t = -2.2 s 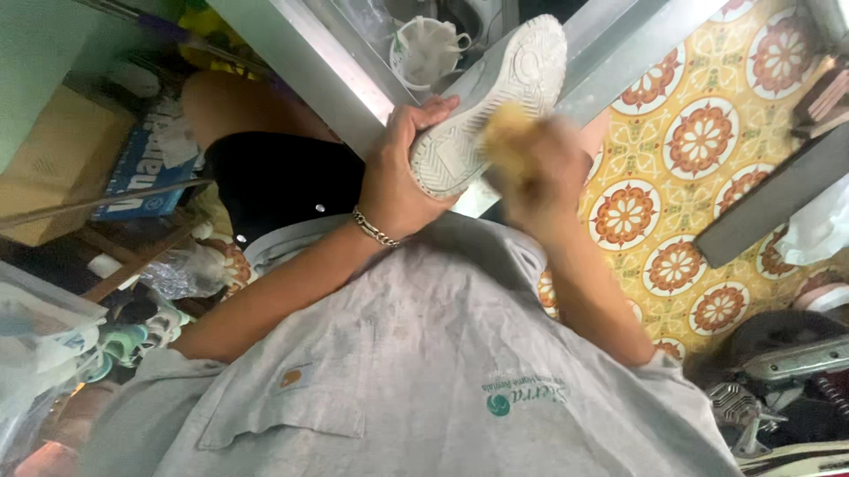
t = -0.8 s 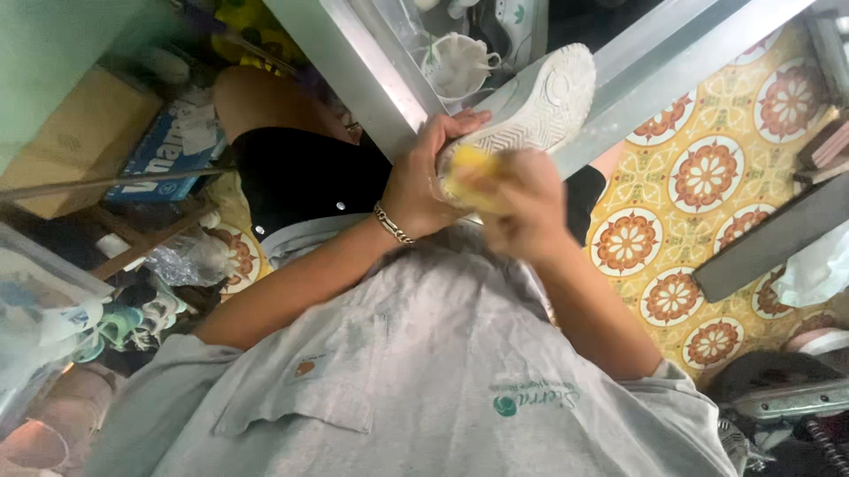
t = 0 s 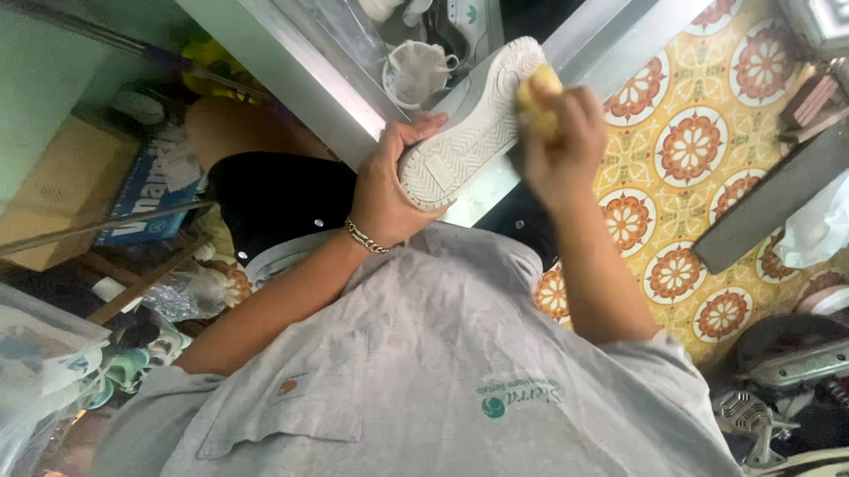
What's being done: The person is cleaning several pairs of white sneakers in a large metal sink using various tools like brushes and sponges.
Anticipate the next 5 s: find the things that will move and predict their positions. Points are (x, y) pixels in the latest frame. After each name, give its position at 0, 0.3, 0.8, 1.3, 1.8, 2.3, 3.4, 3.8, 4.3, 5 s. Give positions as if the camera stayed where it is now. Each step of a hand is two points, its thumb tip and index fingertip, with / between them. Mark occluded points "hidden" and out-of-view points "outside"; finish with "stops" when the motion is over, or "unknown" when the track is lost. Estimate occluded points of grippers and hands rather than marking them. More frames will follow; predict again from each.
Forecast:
white sneaker with green logo: (472, 125) (472, 125) (447, 74) (332, 107) (333, 94) (340, 101) (453, 103) (446, 132) (460, 99) (439, 115)
yellow sponge: (537, 101) (561, 88) (523, 55) (464, 6) hidden hidden (506, 18) (470, 81) (511, 28) (468, 67)
left hand: (454, 197)/(429, 139) (458, 196)/(424, 137) (423, 194)/(372, 91) (296, 95)/(304, 33) (328, 89)/(342, 22) (342, 90)/(356, 35) outside/(456, 29) (431, 4)/(466, 32) (425, 0)/(455, 26) (428, 6)/(459, 32)
right hand: (511, 123)/(515, 113) (541, 109)/(545, 98) (475, 101)/(494, 35) (463, 13)/outside (412, 80)/(415, 73) (437, 74)/(432, 43) (480, 45)/(494, 11) (475, 92)/(490, 72) (493, 57)/(501, 24) (469, 86)/(478, 61)

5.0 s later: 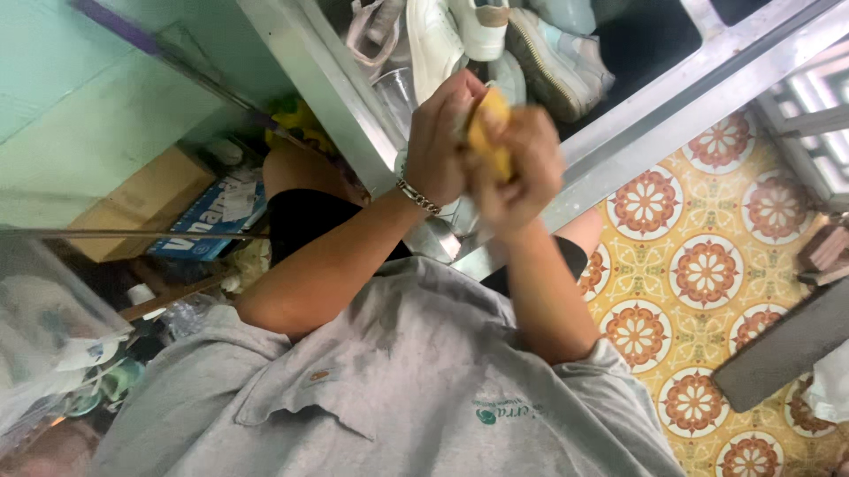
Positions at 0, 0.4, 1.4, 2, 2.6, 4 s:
white sneaker with green logo: (464, 166) (476, 150) (468, 128) (460, 143) (466, 152) (401, 185)
yellow sponge: (490, 133) (520, 111) (477, 158) (485, 148) (502, 131) (473, 171)
left hand: (467, 89)/(488, 112) (455, 83)/(482, 105) (453, 101)/(481, 103) (447, 96)/(477, 106) (443, 95)/(477, 108) (377, 186)/(355, 171)
right hand: (488, 145)/(498, 130) (500, 125)/(512, 119) (478, 164)/(484, 151) (478, 162)/(484, 141) (484, 155)/(495, 145) (460, 185)/(468, 172)

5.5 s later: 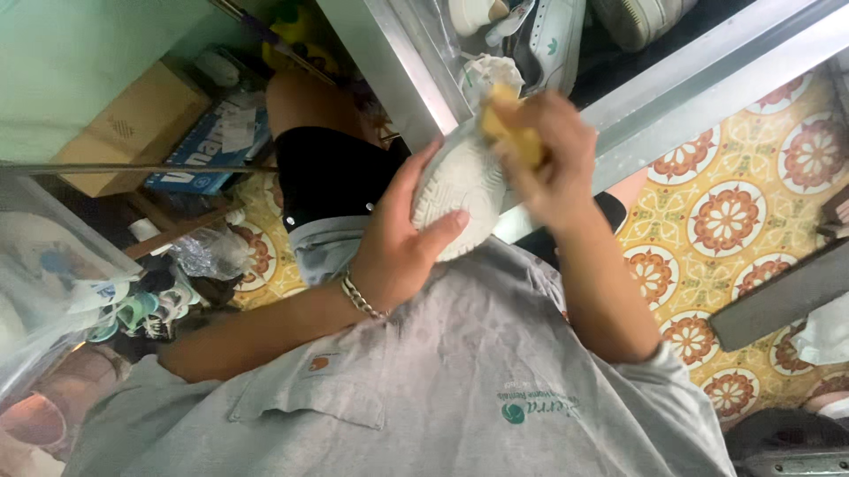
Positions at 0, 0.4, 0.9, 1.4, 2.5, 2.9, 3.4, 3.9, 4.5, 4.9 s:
white sneaker with green logo: (464, 183) (473, 170) (450, 179) (451, 186) (457, 176) (456, 174) (447, 175) (420, 119) (409, 54) (413, 62)
yellow sponge: (509, 125) (460, 177) (525, 113) (522, 127) (534, 150) (556, 130) (534, 139) (571, 58) (575, 58) (577, 59)
left hand: (463, 213)/(442, 144) (456, 219)/(439, 148) (434, 219)/(420, 158) (431, 218)/(418, 158) (430, 211)/(420, 153) (424, 209)/(415, 151) (417, 214)/(406, 150) (379, 179)/(360, 107) (374, 120)/(339, 53) (377, 124)/(348, 59)
right hand: (489, 151)/(496, 149) (459, 181)/(459, 157) (513, 135)/(515, 116) (510, 138)/(508, 124) (522, 163)/(526, 151) (535, 148)/(543, 140) (516, 156)/(525, 142) (555, 67)/(562, 39) (487, 102)/(500, 98) (495, 97)/(506, 98)

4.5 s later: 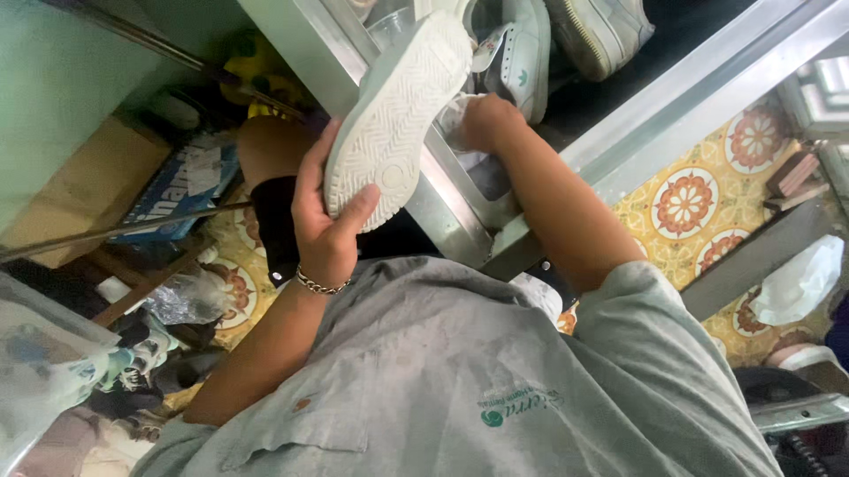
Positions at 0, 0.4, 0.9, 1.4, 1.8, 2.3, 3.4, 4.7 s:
white sneaker with green logo: (398, 119) (401, 123) (430, 129) (494, 187) (495, 187) (493, 191) (492, 189) (498, 194)
yellow sponge: (552, 98) (554, 97) (556, 97) (552, 157) (575, 162) (543, 176) (554, 179) (583, 182)
left hand: (369, 186)/(326, 124) (371, 187)/(333, 126) (400, 200)/(387, 142) (473, 245)/(492, 208) (486, 241)/(489, 221) (485, 244)/(481, 221) (468, 250)/(466, 226) (468, 248)/(461, 228)
right hand: (462, 127)/(474, 121) (468, 120)/(478, 119) (565, 109)/(560, 81) (570, 168)/(543, 140) (556, 185)/(573, 138) (529, 192)/(551, 169) (536, 200)/(556, 179) (540, 201)/(576, 188)

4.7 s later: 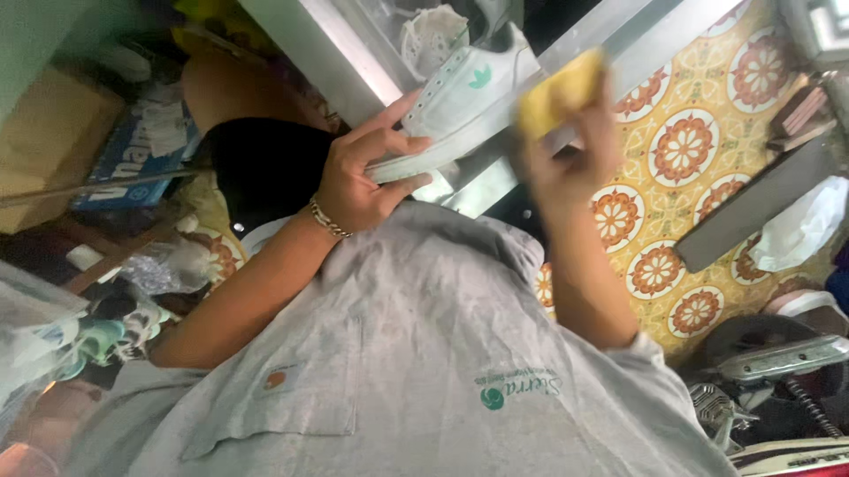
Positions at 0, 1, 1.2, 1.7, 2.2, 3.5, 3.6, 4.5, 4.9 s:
yellow sponge: (560, 95) (493, 124) (569, 77) (531, 113) (483, 138) (521, 113) (575, 76) (550, 86) (567, 68)
right hand: (514, 123)/(551, 103) (491, 141)/(517, 109) (530, 114)/(555, 84) (507, 139)/(535, 109) (467, 154)/(492, 129) (508, 132)/(542, 94) (531, 108)/(561, 81) (513, 113)/(542, 85) (533, 94)/(565, 67)

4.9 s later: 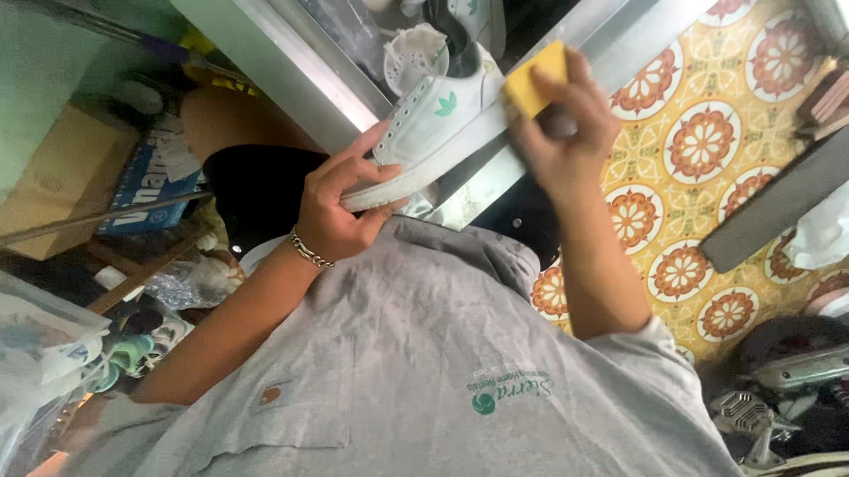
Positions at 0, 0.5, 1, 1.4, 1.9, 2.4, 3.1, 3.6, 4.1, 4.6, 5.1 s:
white sneaker with green logo: (427, 133) (429, 137) (429, 137) (428, 135) (426, 134) (455, 125) (465, 116) (445, 141) (442, 147) (435, 144) (430, 141)
yellow sponge: (535, 81) (532, 81) (487, 125) (531, 91) (475, 146) (525, 145) (519, 199) (590, 121) (566, 163) (587, 129) (580, 126)
left hand: (407, 198)/(392, 177) (406, 199)/(391, 180) (405, 196)/(393, 178) (407, 198)/(393, 181) (409, 195)/(394, 176) (461, 159)/(466, 109) (456, 131)/(490, 49) (492, 171)/(569, 81) (515, 178)/(560, 107) (516, 168)/(547, 106) (510, 162)/(540, 104)
right hand: (504, 108)/(532, 80) (502, 114)/(525, 85) (480, 140)/(504, 109) (503, 126)/(528, 96) (473, 156)/(494, 124) (507, 174)/(559, 86) (511, 241)/(507, 153) (598, 145)/(618, 98) (538, 184)/(581, 153) (546, 154)/(590, 130) (537, 153)/(572, 127)

